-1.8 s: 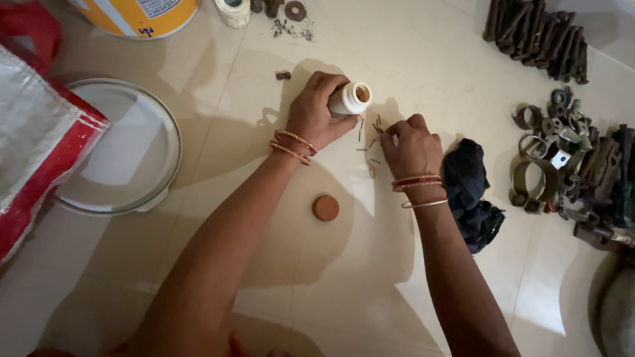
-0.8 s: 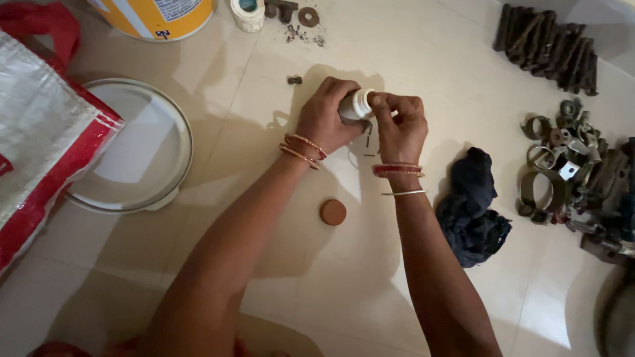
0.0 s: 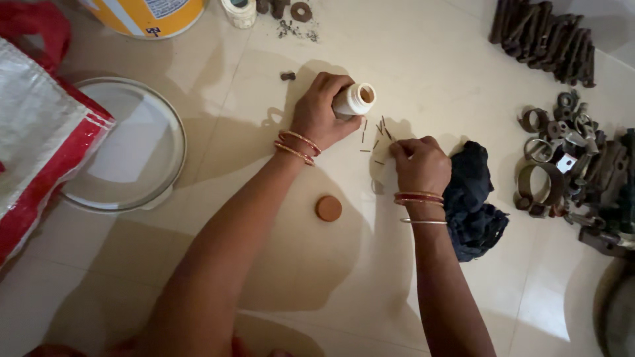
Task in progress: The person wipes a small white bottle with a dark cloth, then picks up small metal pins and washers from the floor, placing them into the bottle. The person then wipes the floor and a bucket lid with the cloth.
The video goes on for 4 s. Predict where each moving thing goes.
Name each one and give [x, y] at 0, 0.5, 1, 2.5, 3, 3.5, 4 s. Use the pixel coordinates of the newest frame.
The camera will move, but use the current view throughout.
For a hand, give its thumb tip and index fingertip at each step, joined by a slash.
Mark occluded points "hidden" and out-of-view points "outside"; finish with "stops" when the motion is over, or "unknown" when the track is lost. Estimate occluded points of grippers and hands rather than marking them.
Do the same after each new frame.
right hand: [394, 146]/[400, 145] [401, 143]/[407, 146] [398, 94]/[398, 99] [381, 128]/[386, 131] [390, 83]/[387, 89] [414, 121]/[416, 118] [372, 149]/[393, 137]

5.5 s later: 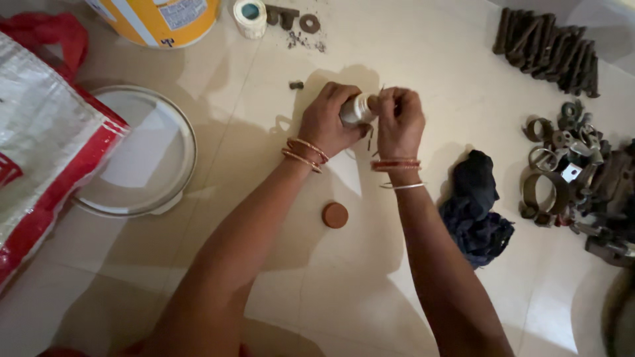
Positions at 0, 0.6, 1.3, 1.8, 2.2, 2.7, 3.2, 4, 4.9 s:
small metal pin: [371, 133] [371, 133] [371, 133] [371, 133] [394, 104] hidden hidden hidden hidden
small metal pin: hidden [381, 169] [382, 102] hidden hidden hidden hidden hidden hidden
right hand: [384, 90]/[386, 97] [388, 169]/[393, 167] [386, 103]/[390, 104] [372, 131]/[377, 134] [392, 102]/[396, 106] [388, 129]/[394, 124] [375, 153]/[374, 147] [377, 150]/[379, 150] [377, 155]/[379, 155]

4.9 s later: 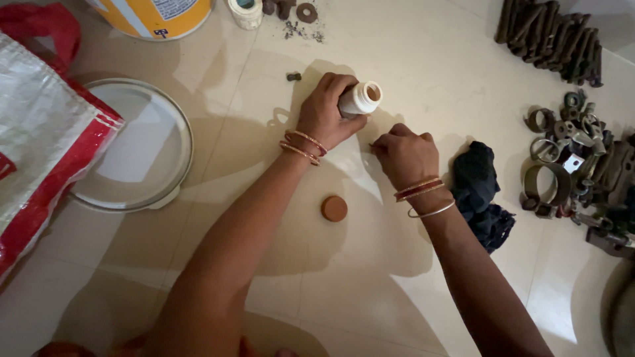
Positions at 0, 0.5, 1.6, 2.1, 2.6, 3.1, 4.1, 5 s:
brown bottle cap: [333, 208] [333, 208] [333, 208] [333, 208] [333, 208] [371, 95] [367, 99] [364, 101]
small metal pin: [373, 146] [373, 147] [404, 74] hidden hidden hidden hidden hidden
right hand: [377, 148]/[379, 148] [379, 144]/[381, 146] [394, 79]/[398, 83] [395, 102]/[396, 97] [337, 226]/[331, 199] [367, 108]/[371, 77] [352, 107]/[365, 87] [363, 89]/[382, 97]

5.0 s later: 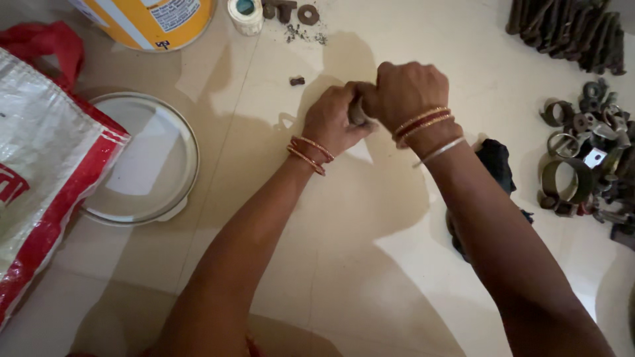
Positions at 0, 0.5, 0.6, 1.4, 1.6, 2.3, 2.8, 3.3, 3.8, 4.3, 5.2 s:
small white bottle: [357, 110] [358, 112] [357, 112] [525, 90] [538, 91] stops
brown bottle cap: [370, 102] [368, 102] [367, 102] [522, 86] [557, 82] stops
dark cloth: [495, 178] [495, 178] [495, 178] [495, 178] [495, 178] [467, 280] [519, 351] hidden [541, 246] [547, 273] [519, 247]
white bucket lid: [132, 159] [132, 159] [132, 159] [132, 159] [132, 159] [132, 159] [126, 170] [356, 138] [369, 146] [369, 135] [395, 137]
left hand: [377, 125]/[367, 87] [370, 124]/[367, 86] [368, 122]/[366, 84] [376, 109]/[368, 83] [375, 112]/[367, 90] [342, 136]/[337, 119] [207, 136]/[187, 111] [297, 81]/[305, 69] [322, 97]/[327, 121] [312, 92]/[325, 96] [333, 86]/[350, 93]
right hand: [369, 91]/[389, 98] [368, 96]/[382, 101] [363, 99]/[379, 100] [554, 73]/[559, 78] [503, 113]/[541, 88] [400, 155]/[403, 133] [419, 119]/[426, 100] [425, 124]/[443, 90] [385, 109]/[383, 89] [334, 173]/[334, 152] [435, 131]/[447, 126]

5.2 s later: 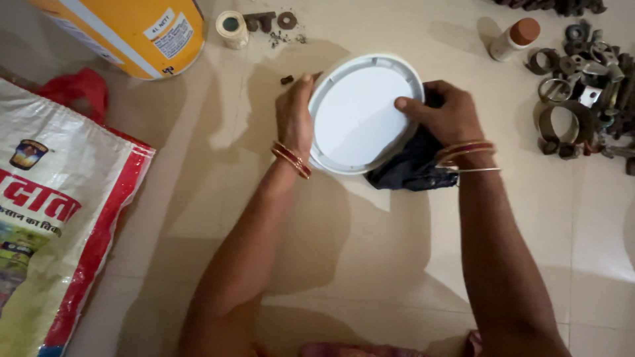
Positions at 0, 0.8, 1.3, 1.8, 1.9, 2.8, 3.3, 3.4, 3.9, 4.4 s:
dark cloth: [417, 162] [404, 157] [406, 131] [413, 160] [409, 165] [366, 156] [411, 170] [398, 172] [379, 147] [366, 96]
white bucket lid: [365, 113] [341, 113] [340, 108] [336, 100] [338, 103] [340, 109] [312, 65] [357, 44] [538, 158] [505, 157]
left hand: [302, 79]/[322, 83] [293, 80]/[298, 85] [306, 80]/[304, 81] [296, 84]/[293, 80] [293, 85]/[293, 82] [286, 88]/[294, 91] [247, 76]/[260, 80] [287, 55]/[297, 59] [495, 133]/[473, 136] [375, 47]/[376, 47]
right hand: [408, 101]/[421, 95] [405, 119]/[413, 91] [324, 97]/[311, 81] [345, 145]/[355, 145] [327, 149]/[340, 155] [386, 112]/[395, 92] [411, 165]/[452, 130] [392, 182]/[434, 136] [369, 159]/[396, 128] [360, 80]/[380, 56]

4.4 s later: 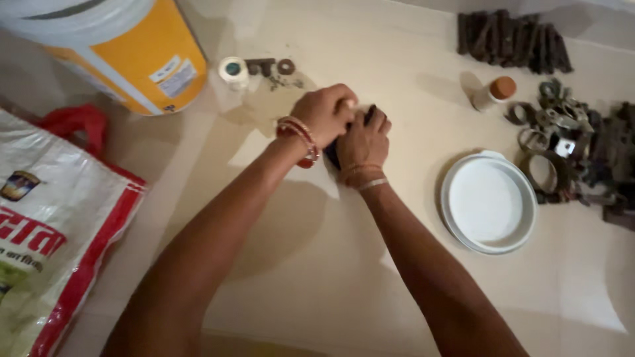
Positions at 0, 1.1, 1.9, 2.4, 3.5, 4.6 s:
dark cloth: [342, 145] [240, 228] [170, 131] [141, 154] [314, 241] outside
yellow and white bucket: [114, 50] [114, 50] outside outside [77, 61] [77, 61]
printed woven bag with red handles: [48, 230] [48, 230] [48, 230] outside [4, 196] [4, 196]
left hand: [348, 105]/[351, 104] [124, 45]/outside [96, 5]/outside outside [245, 77]/[250, 57] [162, 26]/[141, 11]
right hand: [340, 130]/[357, 110] [256, 255]/[233, 229] [180, 144]/[169, 134] [156, 173]/[138, 165] [333, 248]/[308, 229] outside

